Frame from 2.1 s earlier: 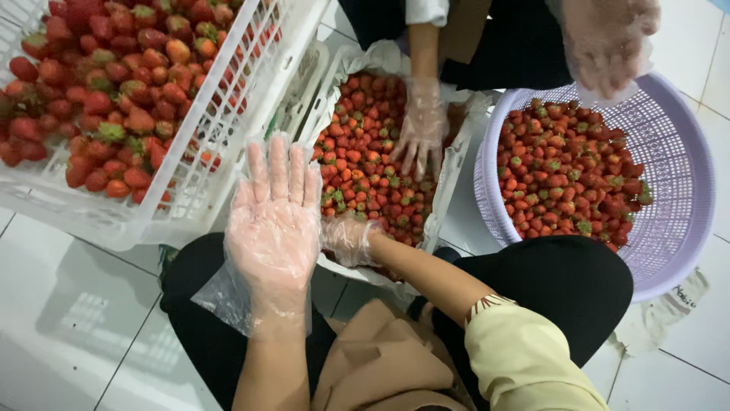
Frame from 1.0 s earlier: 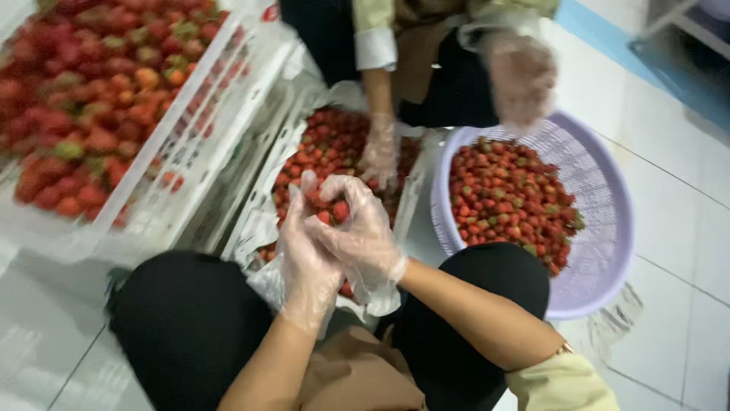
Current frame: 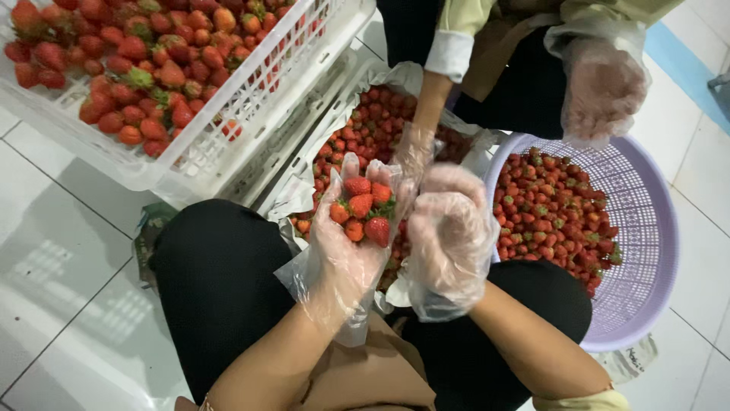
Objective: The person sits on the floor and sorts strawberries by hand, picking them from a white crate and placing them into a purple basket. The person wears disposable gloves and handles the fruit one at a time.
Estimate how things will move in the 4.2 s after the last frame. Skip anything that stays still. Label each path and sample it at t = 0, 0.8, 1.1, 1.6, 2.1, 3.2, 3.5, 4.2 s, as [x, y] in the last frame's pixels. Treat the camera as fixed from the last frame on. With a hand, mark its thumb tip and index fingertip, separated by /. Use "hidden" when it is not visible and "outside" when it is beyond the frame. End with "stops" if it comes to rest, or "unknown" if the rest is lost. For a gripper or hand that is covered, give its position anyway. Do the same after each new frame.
handful of red strawberries: [362, 210] [353, 205] [359, 207] [363, 213] [368, 210] [379, 215] stops
left hand: [332, 181]/[348, 161] [327, 179]/[342, 153] [335, 181]/[351, 159] [345, 185]/[361, 164] [349, 182]/[370, 161] [360, 183]/[392, 162] [361, 182]/[390, 164] [357, 178]/[389, 158]
right hand: [401, 216]/[408, 202] [455, 212]/[433, 195] [433, 207]/[440, 201] [430, 190]/[404, 184] [472, 177]/[440, 183] [473, 161]/[442, 189] [484, 154]/[444, 203] [473, 158]/[439, 176]

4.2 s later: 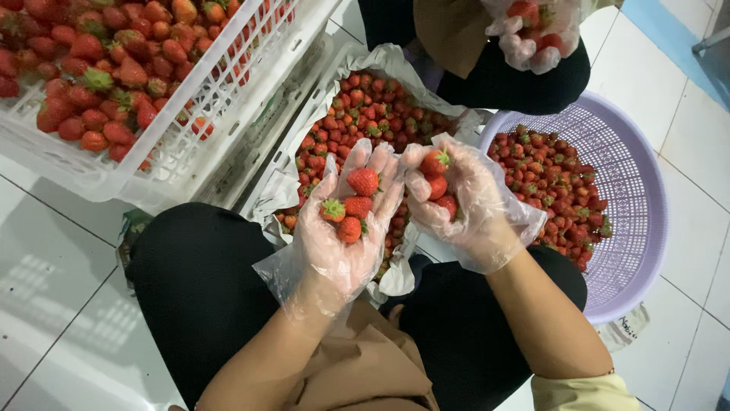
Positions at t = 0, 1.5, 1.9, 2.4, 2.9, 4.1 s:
handful of red strawberries: [352, 207] [357, 207] [364, 220] [362, 218] [363, 217] [352, 218]
left hand: [327, 170]/[360, 147] [336, 179]/[356, 154] [350, 179]/[383, 159] [350, 179]/[388, 153] [349, 176]/[387, 151] [338, 174]/[372, 146]
right hand: [450, 139]/[415, 161] [403, 158]/[409, 158] [380, 195]/[396, 169] [442, 138]/[431, 150] [447, 140]/[436, 146] [463, 153]/[439, 132]

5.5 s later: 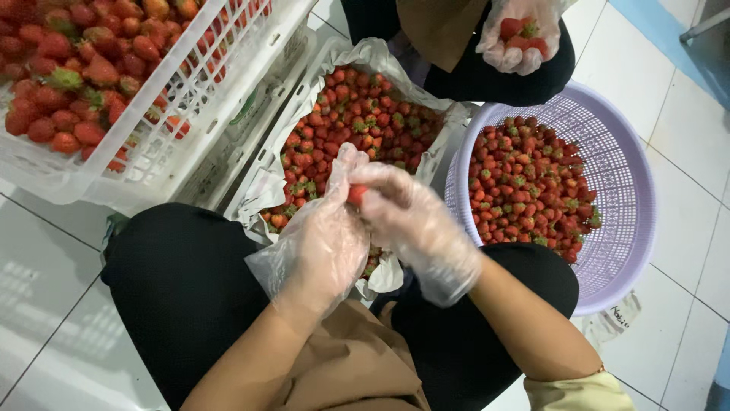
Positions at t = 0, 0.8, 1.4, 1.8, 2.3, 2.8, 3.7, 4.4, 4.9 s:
handful of red strawberries: hidden hidden hidden hidden hidden hidden hidden [345, 180] [329, 169]
left hand: [334, 178]/[357, 149] [163, 158]/[183, 115] [172, 157]/[196, 118] [190, 164]/[211, 126] [195, 165]/[213, 130] [208, 167]/[224, 134] [237, 165]/[254, 135] [316, 172]/[341, 161] [303, 167]/[330, 150]
right hand: [370, 206]/[357, 181] [427, 187]/[435, 160] [307, 193]/[328, 169] [305, 144]/[316, 131] [310, 144]/[316, 116] [322, 184]/[314, 133] [346, 190]/[322, 161] [331, 196]/[331, 171] [333, 221]/[324, 195]

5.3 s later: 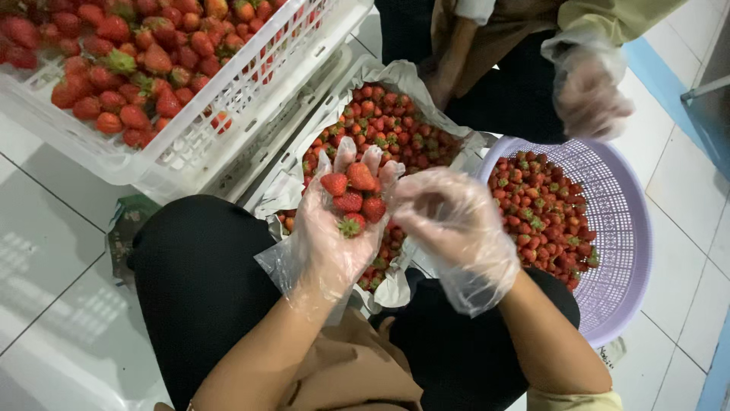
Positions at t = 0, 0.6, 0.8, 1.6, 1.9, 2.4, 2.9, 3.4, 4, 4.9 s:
handful of red strawberries: [354, 200] [347, 200] [356, 204] [376, 218] stops
left hand: [325, 167]/[345, 146] [316, 164]/[342, 150] [325, 166]/[353, 151] [352, 184]/[379, 167] [348, 177]/[380, 160] [349, 177]/[384, 157] [350, 177]/[384, 156] [352, 176]/[387, 155] [353, 178]/[389, 158] [358, 179]/[396, 156]
right hand: [393, 216]/[393, 196] [412, 231]/[435, 197] [428, 247]/[458, 204] [409, 192]/[400, 170] [491, 169]/[451, 161] [505, 187]/[472, 176] [450, 269]/[480, 222] [464, 194]/[465, 178] [462, 178]/[436, 199] [526, 171]/[531, 165]

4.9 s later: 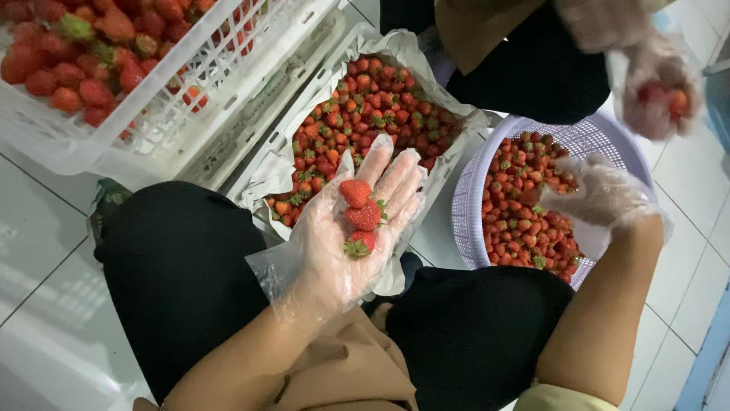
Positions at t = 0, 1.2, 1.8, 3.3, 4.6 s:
handful of red strawberries: [362, 217] [361, 241] [358, 239] hidden hidden
left hand: [345, 171]/[388, 145] [341, 170]/[386, 146] [325, 169]/[379, 147] [196, 143]/[232, 94] [177, 138]/[221, 98]
right hand: [532, 164]/[538, 157] [471, 154]/[431, 174] [472, 150]/[427, 171] [455, 187]/[467, 161] [310, 181]/[335, 163]

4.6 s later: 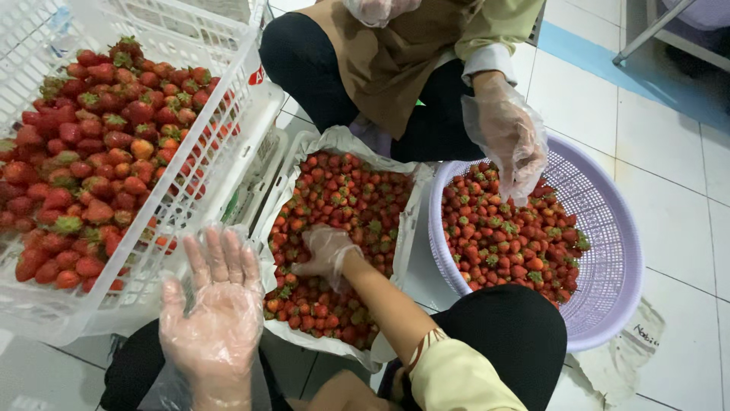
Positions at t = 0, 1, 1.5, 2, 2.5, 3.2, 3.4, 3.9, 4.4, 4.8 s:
handful of red strawberries: hidden hidden hidden [315, 245] [300, 203] [291, 274] [292, 288] [293, 279] [285, 272] [280, 278]
left hand: [161, 278]/[186, 239] [168, 273]/[194, 237] [173, 275]/[199, 234] [179, 273]/[204, 234] [247, 253]/[278, 233] [251, 251]/[277, 228] [269, 255]/[292, 229] [264, 258]/[292, 239] [245, 258]/[267, 238] [240, 262]/[264, 242]
right hand: [295, 271]/[315, 247] [296, 271]/[312, 246] [295, 272]/[313, 255] [309, 265]/[312, 239] [297, 239]/[290, 197] [279, 303]/[272, 268] [268, 312]/[262, 281] [269, 279]/[270, 262] [299, 256]/[292, 251] [304, 298]/[290, 264]

